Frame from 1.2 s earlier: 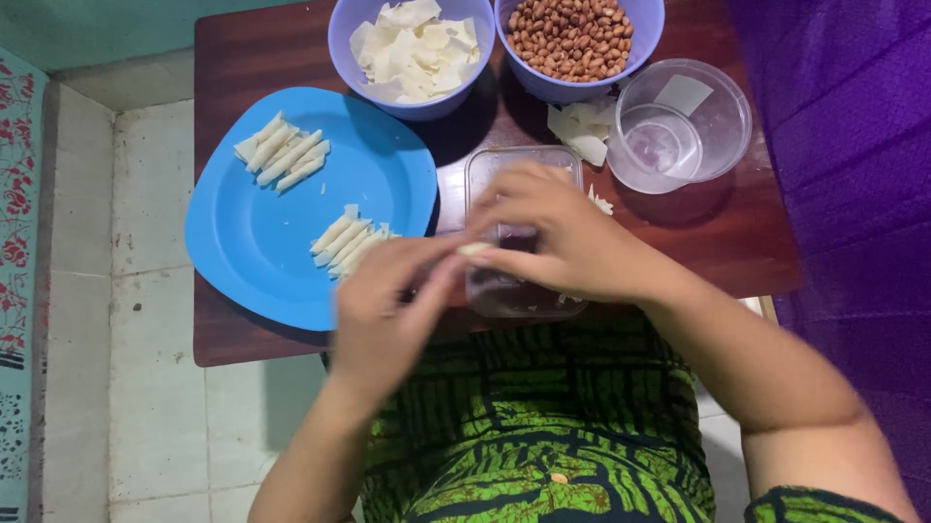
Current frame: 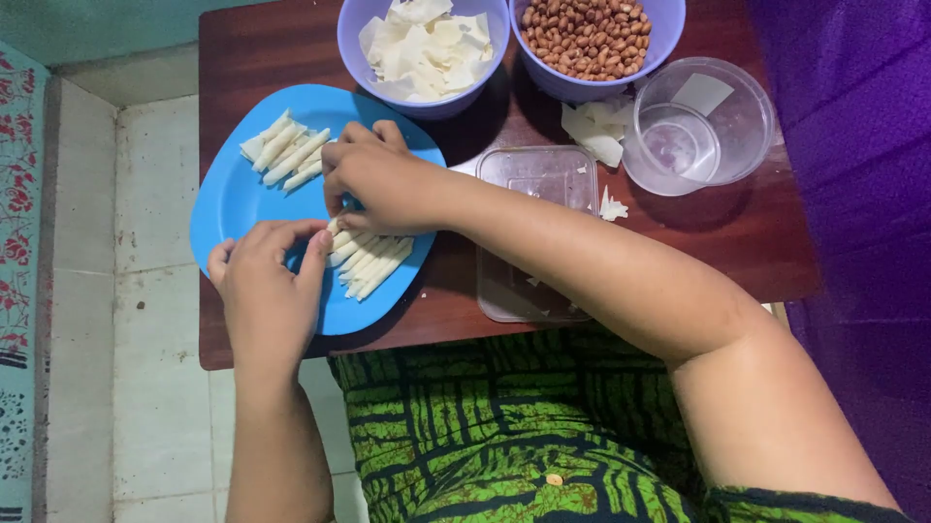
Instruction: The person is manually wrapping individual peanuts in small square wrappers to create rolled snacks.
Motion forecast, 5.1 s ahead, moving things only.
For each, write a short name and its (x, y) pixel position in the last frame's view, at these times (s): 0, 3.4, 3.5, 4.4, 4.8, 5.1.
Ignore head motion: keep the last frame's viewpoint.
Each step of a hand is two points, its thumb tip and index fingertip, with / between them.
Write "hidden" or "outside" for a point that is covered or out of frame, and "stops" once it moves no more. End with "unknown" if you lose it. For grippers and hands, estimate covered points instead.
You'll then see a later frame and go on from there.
white pastry wrapper: hidden (421, 35) (465, 113) (521, 257) (539, 262) (533, 263)
white pastry wrapper: hidden hidden (504, 52) (558, 241) (554, 203) hidden
left hand: (331, 232)/(324, 226) outside (441, 89)/(451, 89) (506, 272)/(506, 234) (527, 269)/(528, 224) (523, 269)/(524, 226)

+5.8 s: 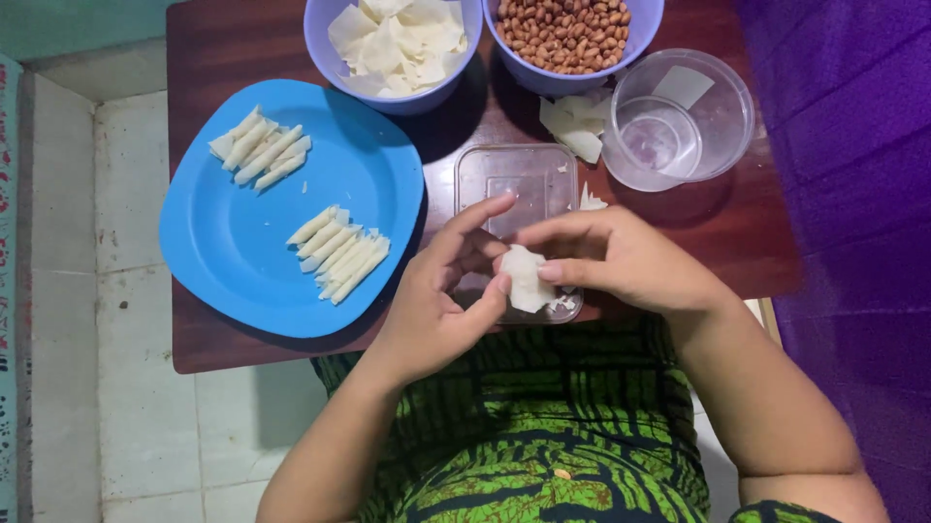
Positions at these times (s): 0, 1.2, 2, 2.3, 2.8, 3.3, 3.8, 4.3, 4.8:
white pastry wrapper: (525, 279) (513, 259) stops
left hand: (512, 275)/(510, 199) (506, 276)/(505, 263) (497, 261)/(484, 238) (497, 259)/(497, 247) (534, 291)/(518, 260) (500, 260)/(502, 255) (490, 227)/(496, 222) (508, 237)/(510, 232) (513, 273)/(517, 262)
right hand: (537, 270)/(508, 235) (541, 279)/(530, 267) (541, 271)/(540, 249) stops

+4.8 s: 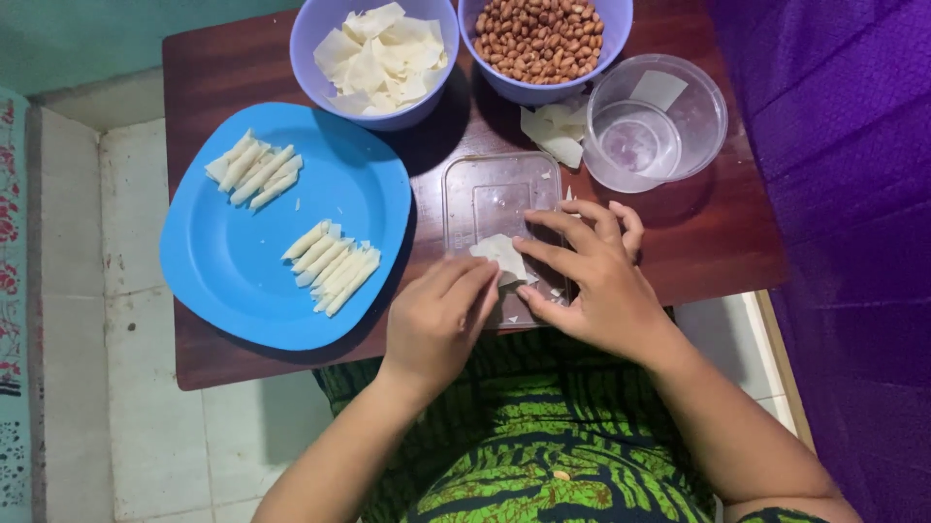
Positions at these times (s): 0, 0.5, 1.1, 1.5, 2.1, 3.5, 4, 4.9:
left hand: (498, 277)/(500, 266) (510, 261)/(514, 247) (484, 287)/(493, 270) (482, 272)/(494, 255) (481, 281)/(488, 264) (509, 299)/(513, 288) (504, 300)/(516, 283) (486, 30)/(503, 43)
right hand: (521, 289)/(518, 248) (521, 257)/(518, 245) (518, 255)/(512, 247) (524, 255)/(514, 252) (532, 259)/(516, 254) (532, 291)/(521, 280) (533, 289)/(527, 278) (545, 53)/(546, 60)

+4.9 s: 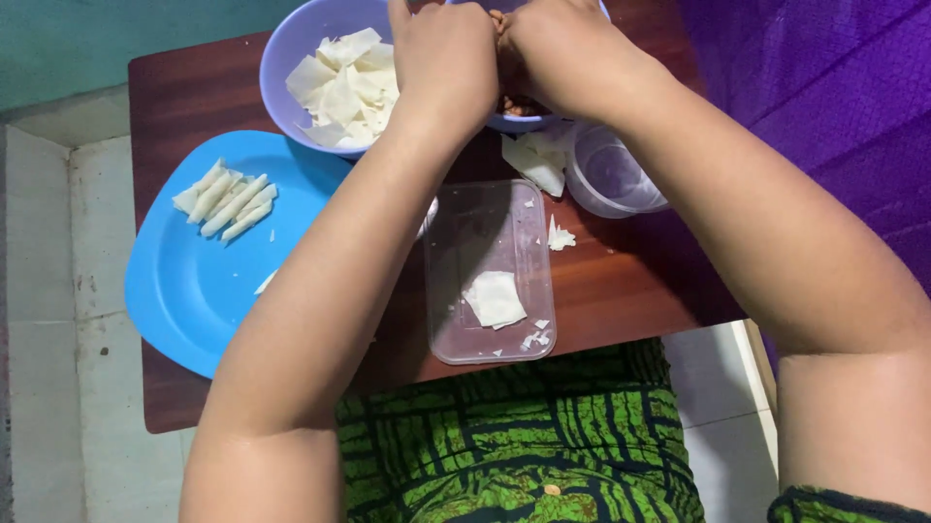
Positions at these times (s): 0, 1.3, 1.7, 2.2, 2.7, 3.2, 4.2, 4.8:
left hand: (466, 57)/(484, 70) (494, 324)/(487, 318) (495, 325)/(487, 320) (486, 321)/(487, 312) (494, 318)/(481, 308) (486, 326)/(488, 322) (493, 325)/(485, 309) (495, 320)/(486, 307)
right hand: (527, 81)/(528, 88) (505, 315)/(495, 306) (506, 316)/(496, 308) (503, 314)/(500, 304) (502, 321)/(503, 313) (501, 320)/(505, 315) (502, 314)/(506, 308) (504, 315)/(502, 305)

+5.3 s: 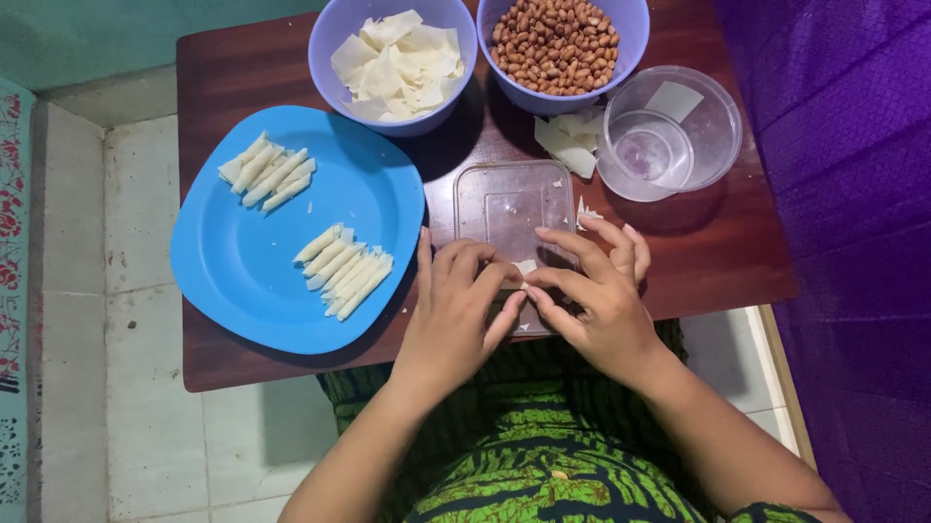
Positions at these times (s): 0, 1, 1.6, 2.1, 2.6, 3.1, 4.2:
right hand: (531, 289)/(531, 282) (616, 185)/(635, 164) (544, 301)/(512, 276) (533, 299)/(526, 282) (520, 289)/(532, 285) (520, 287)/(526, 276) (522, 277)/(529, 268)

